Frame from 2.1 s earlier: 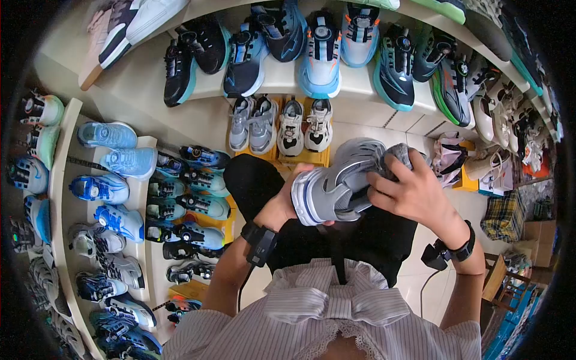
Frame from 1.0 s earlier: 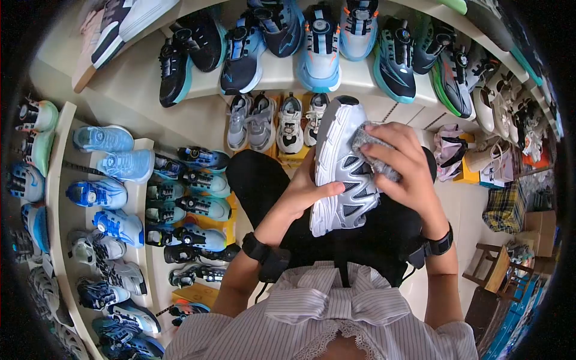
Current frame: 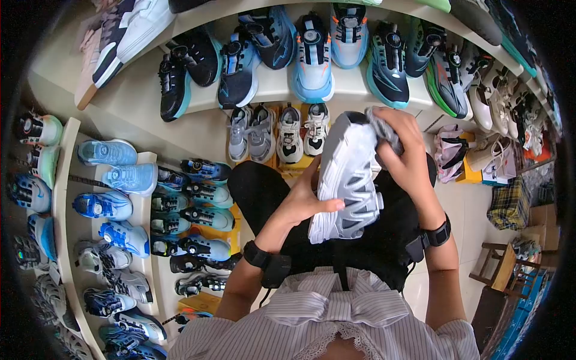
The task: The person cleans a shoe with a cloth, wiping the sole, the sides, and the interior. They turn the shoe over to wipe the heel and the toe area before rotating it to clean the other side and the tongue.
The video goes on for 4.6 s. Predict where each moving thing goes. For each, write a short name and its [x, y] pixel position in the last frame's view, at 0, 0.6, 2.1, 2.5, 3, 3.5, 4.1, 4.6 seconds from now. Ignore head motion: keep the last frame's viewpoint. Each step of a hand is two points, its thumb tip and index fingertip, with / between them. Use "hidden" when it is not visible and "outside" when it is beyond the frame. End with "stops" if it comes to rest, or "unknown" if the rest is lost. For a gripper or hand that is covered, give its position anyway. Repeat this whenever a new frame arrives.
gray and white sneaker: [349, 180] [352, 180] [352, 173] [348, 180] [306, 156] [323, 164] [322, 160] [332, 165]
gray cloth: [385, 131] [391, 143] [390, 161] [389, 199] [402, 162] [370, 149] [395, 146] [369, 152]
left hand: [343, 205]/[332, 156] [345, 200]/[340, 156] [333, 196]/[320, 143] [336, 192]/[314, 139] [304, 178]/[299, 144] [323, 184]/[317, 153] [322, 187]/[312, 148] [335, 199]/[319, 158]
right hand: [385, 146]/[378, 115] [390, 155]/[386, 127] [387, 158]/[385, 149] [378, 170]/[372, 162] [404, 158]/[413, 133] [368, 192]/[352, 171] [399, 165]/[387, 151] [379, 173]/[367, 145]

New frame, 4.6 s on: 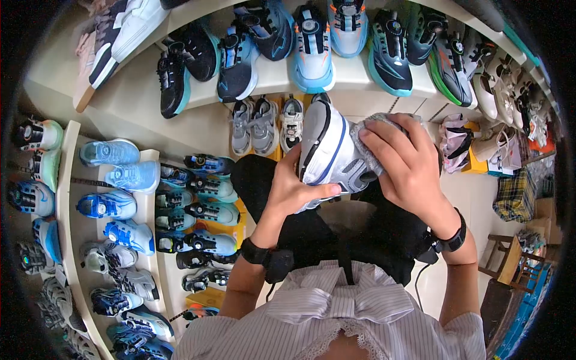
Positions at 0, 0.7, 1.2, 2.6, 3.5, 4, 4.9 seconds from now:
gray and white sneaker: [335, 155] [340, 155] [336, 165] [336, 159] [328, 157] [342, 175] [316, 153]
gray cloth: [373, 140] [374, 132] [368, 125] [361, 130] [390, 129] [399, 151] [388, 183]
left hand: [338, 190]/[321, 148] [340, 186]/[323, 154] [347, 186]/[333, 158] [343, 179]/[329, 157] [321, 173]/[319, 156] [300, 160]/[323, 163] [296, 160]/[320, 149]
right hand: [383, 162]/[370, 133] [385, 149]/[371, 117] [362, 153]/[349, 126] [363, 149]/[353, 127] [391, 141]/[383, 111] [385, 147]/[387, 137] [365, 177]/[382, 165]

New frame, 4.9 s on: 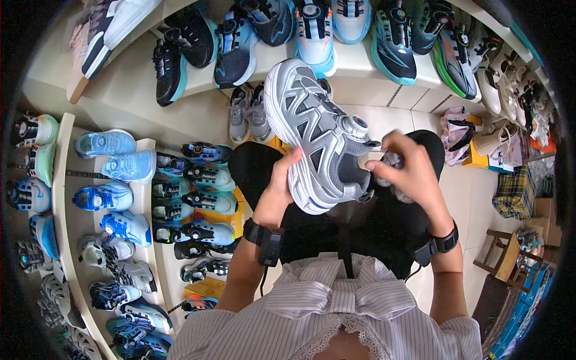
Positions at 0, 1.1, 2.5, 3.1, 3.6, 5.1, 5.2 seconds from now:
gray and white sneaker: [317, 139] [332, 160] [320, 149] [315, 150] [315, 145] [324, 158] [324, 158]
gray cloth: [392, 173] [384, 147] [381, 173] [375, 167] [389, 171] [358, 184] [359, 185]
left hand: [296, 147]/[321, 136] [312, 156]/[333, 154] [299, 146]/[320, 142] [293, 144]/[315, 137] [302, 145]/[320, 142] [319, 175]/[320, 159] [317, 177]/[322, 161]
right hand: [369, 166]/[385, 154] [367, 151]/[381, 135] [394, 175]/[373, 156] [370, 187]/[371, 150] [399, 183]/[379, 164] [351, 193]/[344, 178] [354, 195]/[343, 181]

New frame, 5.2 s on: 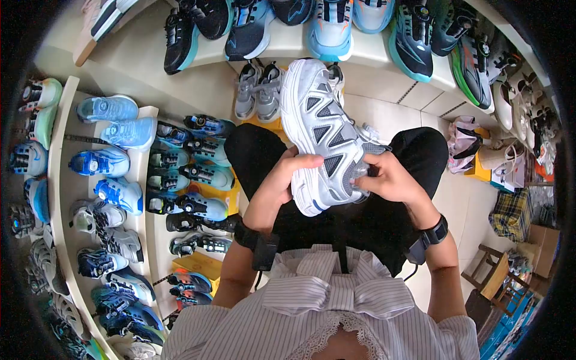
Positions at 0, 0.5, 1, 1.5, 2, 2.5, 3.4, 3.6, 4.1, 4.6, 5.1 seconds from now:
gray and white sneaker: [328, 141] [329, 144] [324, 134] [331, 128] [326, 130] [325, 127] [318, 138] [323, 140] [334, 147] [343, 151] [337, 150]
gray cloth: [361, 173] [375, 182] [377, 153] [375, 159] [366, 161] [375, 149] [393, 138] [390, 145] [396, 142] [402, 154] [402, 150]
left hand: [318, 159]/[325, 145] [317, 166]/[330, 148] [318, 148]/[333, 139] [334, 167]/[321, 130] [327, 155]/[325, 137] [325, 146]/[328, 133] [305, 144]/[325, 140] [307, 150]/[326, 144] [321, 162]/[339, 153] [328, 175]/[341, 156] [322, 163]/[341, 156]
right hand: [354, 183]/[345, 167] [380, 190]/[365, 175] [368, 165]/[373, 138] [369, 136]/[367, 131] [361, 151]/[355, 139] [379, 141]/[381, 129] [409, 137]/[406, 113] [392, 152]/[390, 112] [396, 157]/[399, 126] [403, 164]/[402, 129] [396, 158]/[399, 132]

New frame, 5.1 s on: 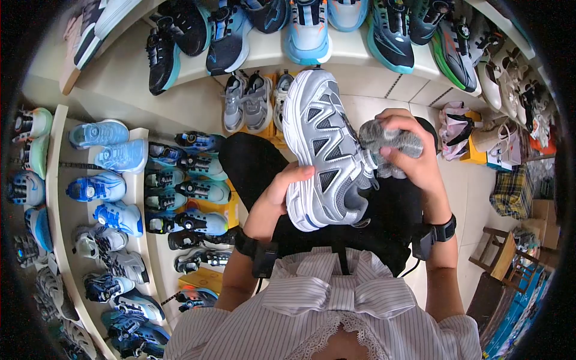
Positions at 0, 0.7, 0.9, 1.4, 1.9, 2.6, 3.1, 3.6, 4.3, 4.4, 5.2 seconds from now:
gray and white sneaker: [324, 153] [315, 145] [314, 145] [317, 145] [311, 141] [316, 137] [320, 142] [337, 144] [341, 143] [331, 140] [341, 146]
gray cloth: [389, 146] [385, 161] [389, 163] [382, 143] [397, 141] [387, 140] [402, 113] [363, 110] [398, 102] [406, 120] [403, 162]
left hand: [310, 168]/[329, 159] [305, 166]/[319, 147] [306, 168]/[319, 149] [308, 165]/[323, 149] [309, 170]/[317, 146] [316, 173]/[313, 138] [317, 179]/[319, 148] [342, 183]/[328, 143] [330, 176]/[333, 149] [316, 161]/[331, 142] [294, 152]/[318, 145]
right hand: [383, 155]/[384, 127] [382, 166]/[380, 142] [387, 165]/[386, 139] [370, 173]/[374, 139] [386, 159]/[393, 134] [385, 163]/[380, 136] [390, 119]/[397, 87] [365, 133]/[363, 120] [387, 114]/[392, 92] [395, 132]/[403, 104] [396, 143]/[399, 142]

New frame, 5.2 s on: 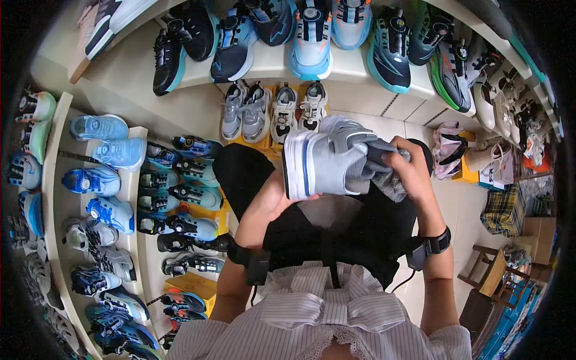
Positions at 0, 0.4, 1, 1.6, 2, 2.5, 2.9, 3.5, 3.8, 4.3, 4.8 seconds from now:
gray and white sneaker: [333, 160] [317, 163] [310, 158] [318, 150] [324, 148] [321, 141] [317, 138] [309, 141] [303, 145] [300, 128] [293, 120]
gray cloth: [392, 178] [380, 196] [372, 164] [349, 164] [350, 156] [336, 164] [329, 163] [343, 172] [343, 167] [315, 168] [327, 162]
left hand: [287, 163]/[311, 158] [326, 203]/[306, 150] [287, 165]/[315, 145] [323, 177]/[318, 146] [331, 187]/[315, 146] [331, 178]/[313, 141] [331, 176]/[314, 140] [315, 158]/[309, 137] [282, 129]/[309, 125] [281, 132]/[308, 127] [288, 132]/[295, 117]
right hand: [386, 160]/[389, 159] [374, 164]/[363, 163] [360, 177]/[370, 137] [349, 184]/[340, 159] [346, 170]/[339, 141] [330, 180]/[324, 157] [324, 176]/[320, 154] [344, 186]/[337, 164] [341, 183]/[335, 160] [317, 197]/[311, 189] [329, 179]/[328, 165]

